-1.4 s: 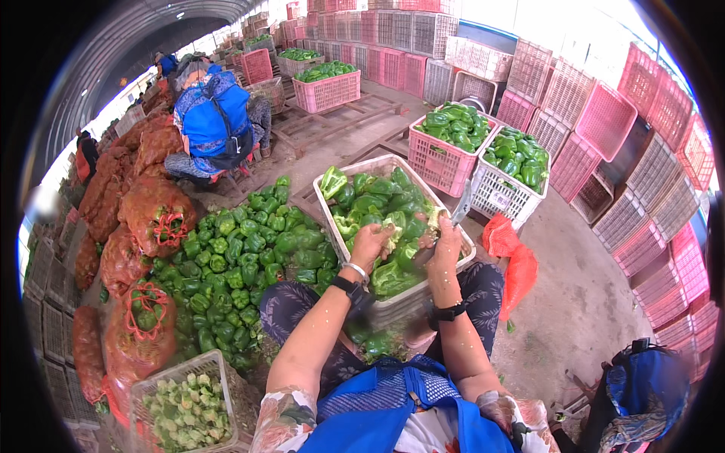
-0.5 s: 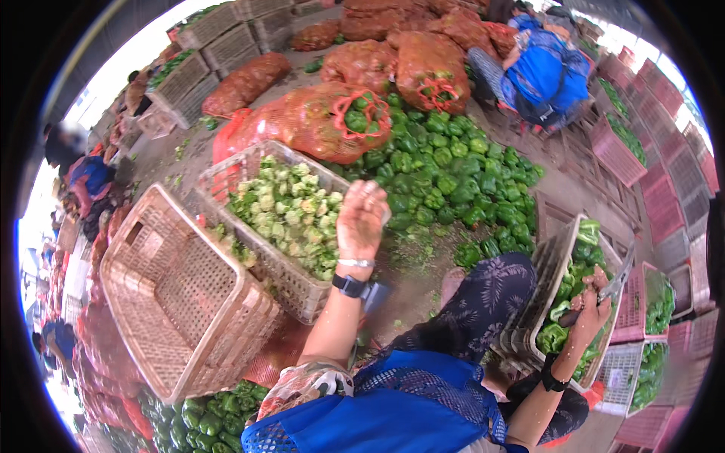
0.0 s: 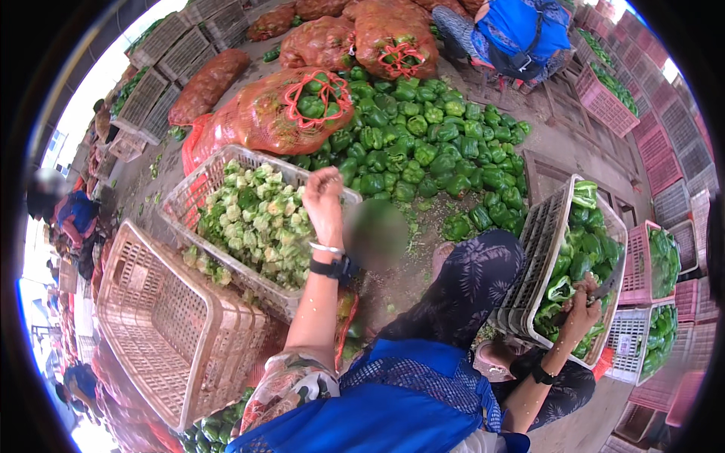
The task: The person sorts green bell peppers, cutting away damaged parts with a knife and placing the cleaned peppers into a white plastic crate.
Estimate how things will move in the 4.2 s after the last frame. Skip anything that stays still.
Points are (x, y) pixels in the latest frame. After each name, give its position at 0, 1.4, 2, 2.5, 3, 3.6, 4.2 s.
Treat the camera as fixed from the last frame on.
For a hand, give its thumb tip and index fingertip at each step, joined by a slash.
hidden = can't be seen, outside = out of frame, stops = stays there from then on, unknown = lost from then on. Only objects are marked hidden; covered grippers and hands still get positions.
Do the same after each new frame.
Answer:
curved knife: (608, 282) (611, 300) (570, 278) hidden hidden hidden (593, 282)
green bell pepper: hidden hidden (466, 160) (580, 221) (588, 250) (586, 253) (572, 280)
left hand: (338, 183)/(337, 171) (345, 180)/(332, 169) (460, 148)/(461, 151) (578, 205)/(579, 210) (582, 252)/(585, 250) (584, 240)/(590, 249) (578, 269)/(584, 265)
right hand: (582, 287)/(587, 275) (585, 296)/(588, 292) (560, 272)/(561, 265) (558, 275)/(569, 257) (575, 291)/(587, 278) (598, 317)/(604, 314) (564, 296)/(568, 287)

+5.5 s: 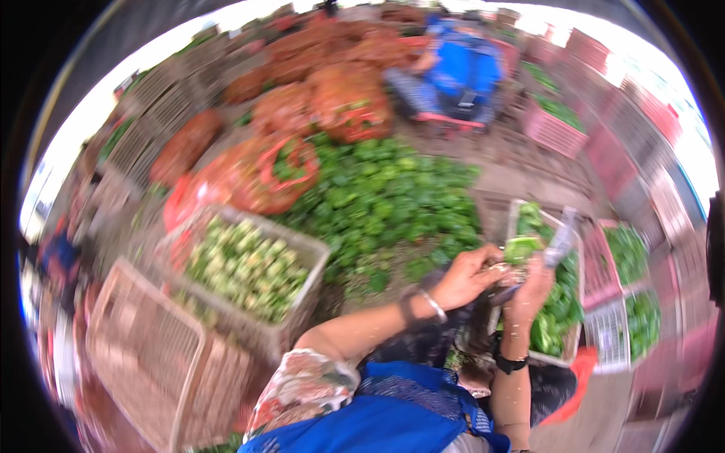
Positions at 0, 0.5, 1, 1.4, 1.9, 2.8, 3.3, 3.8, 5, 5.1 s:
curved knife: (561, 241) (448, 204) (584, 305) (572, 314) (545, 281) (584, 311) (545, 270) (555, 286) (549, 281) (546, 284)
green bell pepper: hidden hidden (414, 272) (422, 258) (435, 238) (533, 234) (531, 275) (533, 280) stops
left hand: (500, 268)/(498, 263) (385, 283)/(387, 284) (400, 272)/(400, 271) (415, 282)/(419, 267) (429, 239)/(433, 234) (520, 225)/(533, 231) (531, 265)/(526, 260) (537, 279)/(542, 270) (533, 281)/(527, 275) (533, 282)/(526, 275)
right hand: (541, 253)/(533, 250) (437, 247)/(434, 230) (561, 314)/(568, 306) (547, 322)/(556, 317) (519, 291)/(520, 285) (552, 300)/(565, 299) (524, 293)/(535, 280) (527, 302)/(527, 296) (529, 295)/(540, 289) (526, 295)/(537, 288)

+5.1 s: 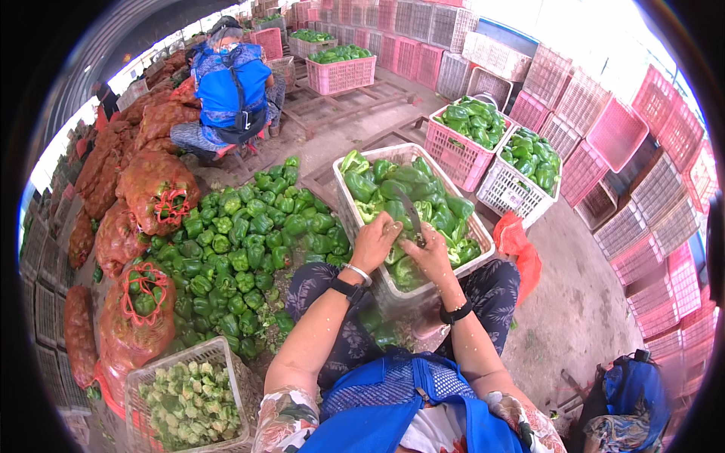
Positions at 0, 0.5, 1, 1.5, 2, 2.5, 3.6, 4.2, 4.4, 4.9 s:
curved knife: (412, 217) (425, 213) (337, 236) (208, 274) (460, 189) (468, 215) hidden (315, 247) (302, 253) (326, 225)
green bell pepper: (398, 221) (413, 229) (434, 214) hidden hidden hidden hidden hidden hidden hidden
green bell pepper: hidden hidden hidden hidden (329, 287) (345, 274) (345, 216) (305, 235) (293, 245) (278, 272)
left hand: (398, 226)/(389, 224) (407, 229)/(402, 227) (394, 209)/(388, 201) (270, 293)/(270, 289) (317, 305)/(313, 299) (341, 297)/(335, 276) (338, 244)/(339, 212) (309, 254)/(305, 238) (296, 261)/(296, 250) (268, 275)/(278, 263)
right hand: (401, 242)/(407, 227) (411, 246)/(418, 231) (439, 217)/(441, 211) (234, 315)/(223, 302) (448, 211)/(445, 217) (458, 235)/(455, 243) (385, 257)/(377, 228) (352, 245)/(333, 213) (340, 243)/(315, 218) (348, 209)/(334, 196)

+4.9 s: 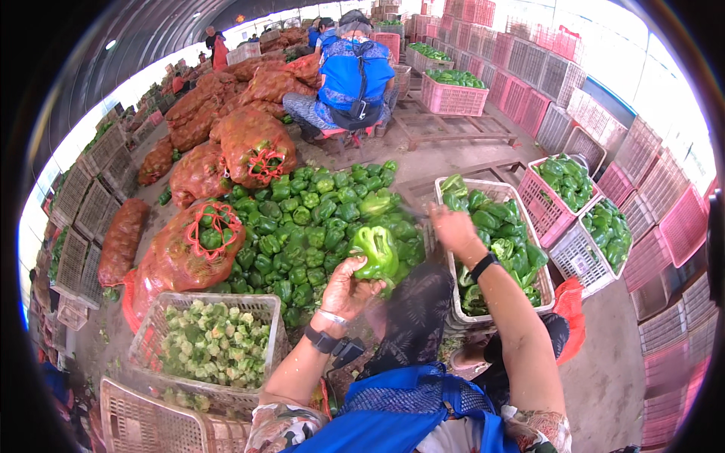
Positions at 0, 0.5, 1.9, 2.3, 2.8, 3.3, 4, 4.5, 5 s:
curved knife: (427, 230) (454, 214) (487, 262) (493, 262) (500, 261) (531, 274) (568, 268) (535, 266) (497, 262)
green bell pepper: (374, 254) (432, 237) (486, 238) (463, 217) (482, 267) (483, 269) (478, 260) (470, 266) (482, 263)
left hand: (362, 254)/(372, 248) (413, 245)/(419, 231) (474, 228)/(478, 219) (447, 208)/(453, 204) (474, 257)/(481, 248) (476, 257)/(481, 251) (475, 250)/(487, 247) (457, 257)/(466, 259) (472, 266)/(481, 251)
right hand: (443, 224)/(434, 208) (444, 242)/(442, 233) (492, 290)/(503, 267) (502, 294)/(508, 275) (489, 284)/(507, 265) (515, 288)/(516, 280) (549, 271)/(551, 276) (502, 266)/(512, 259) (483, 278)/(494, 273)

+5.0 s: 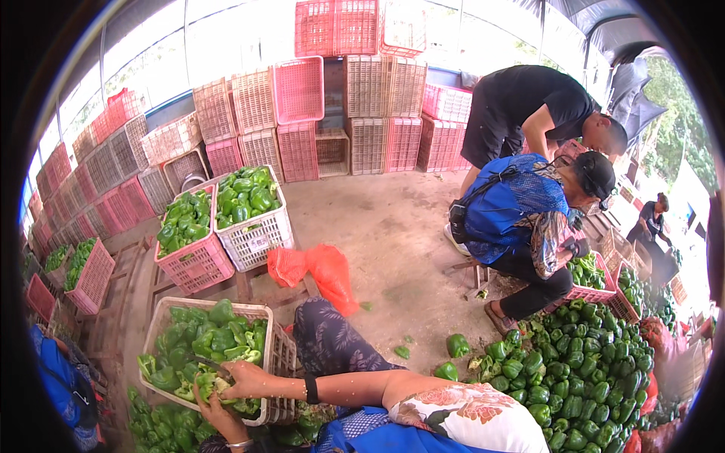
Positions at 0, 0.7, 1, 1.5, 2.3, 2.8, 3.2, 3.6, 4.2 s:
curved knife: (214, 368) (220, 361) (223, 357) (229, 339) (241, 311) (241, 315) (235, 325) (228, 341) (226, 340)
green bell pepper: (211, 386) (225, 388) (230, 385) (261, 321) (241, 342) (229, 345) (227, 352) (229, 359) (228, 369)
left hand: (215, 392)/(202, 378) (218, 388)/(215, 378) (219, 388)/(222, 373) (206, 391)/(205, 377) (205, 342)/(191, 330) (211, 342)/(216, 336) (221, 360)/(221, 357) (225, 368)/(224, 366) (224, 373)/(225, 372)
right hand: (226, 390)/(226, 371) (237, 396)/(228, 372) (239, 384)/(239, 370) (260, 320)/(243, 329) (256, 326)/(246, 328) (238, 343)/(231, 330) (230, 359)/(226, 341) (234, 366)/(231, 346) (232, 367)/(228, 351)

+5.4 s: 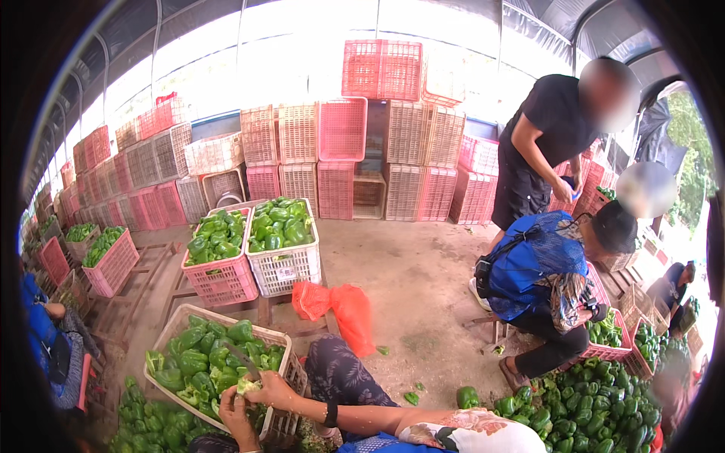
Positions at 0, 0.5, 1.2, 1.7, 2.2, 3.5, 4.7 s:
curved knife: (246, 364) (329, 195) (343, 155) (246, 368) (246, 374) (251, 370) (248, 366)
green bell pepper: (247, 386) (238, 400) (247, 399) (235, 402) (241, 400) (254, 403) (240, 398)
left hand: (240, 394)/(239, 391) (226, 400)/(225, 396) (231, 398)/(235, 392) (227, 408)/(219, 399) (243, 416)/(234, 406) (226, 408)/(230, 402) (239, 419)/(223, 400)
right hand: (246, 393)/(245, 382) (308, 204)/(304, 213) (326, 156)/(324, 162) (248, 394)/(248, 395) (247, 397)/(244, 391) (262, 404)/(253, 393) (246, 397)/(239, 384)

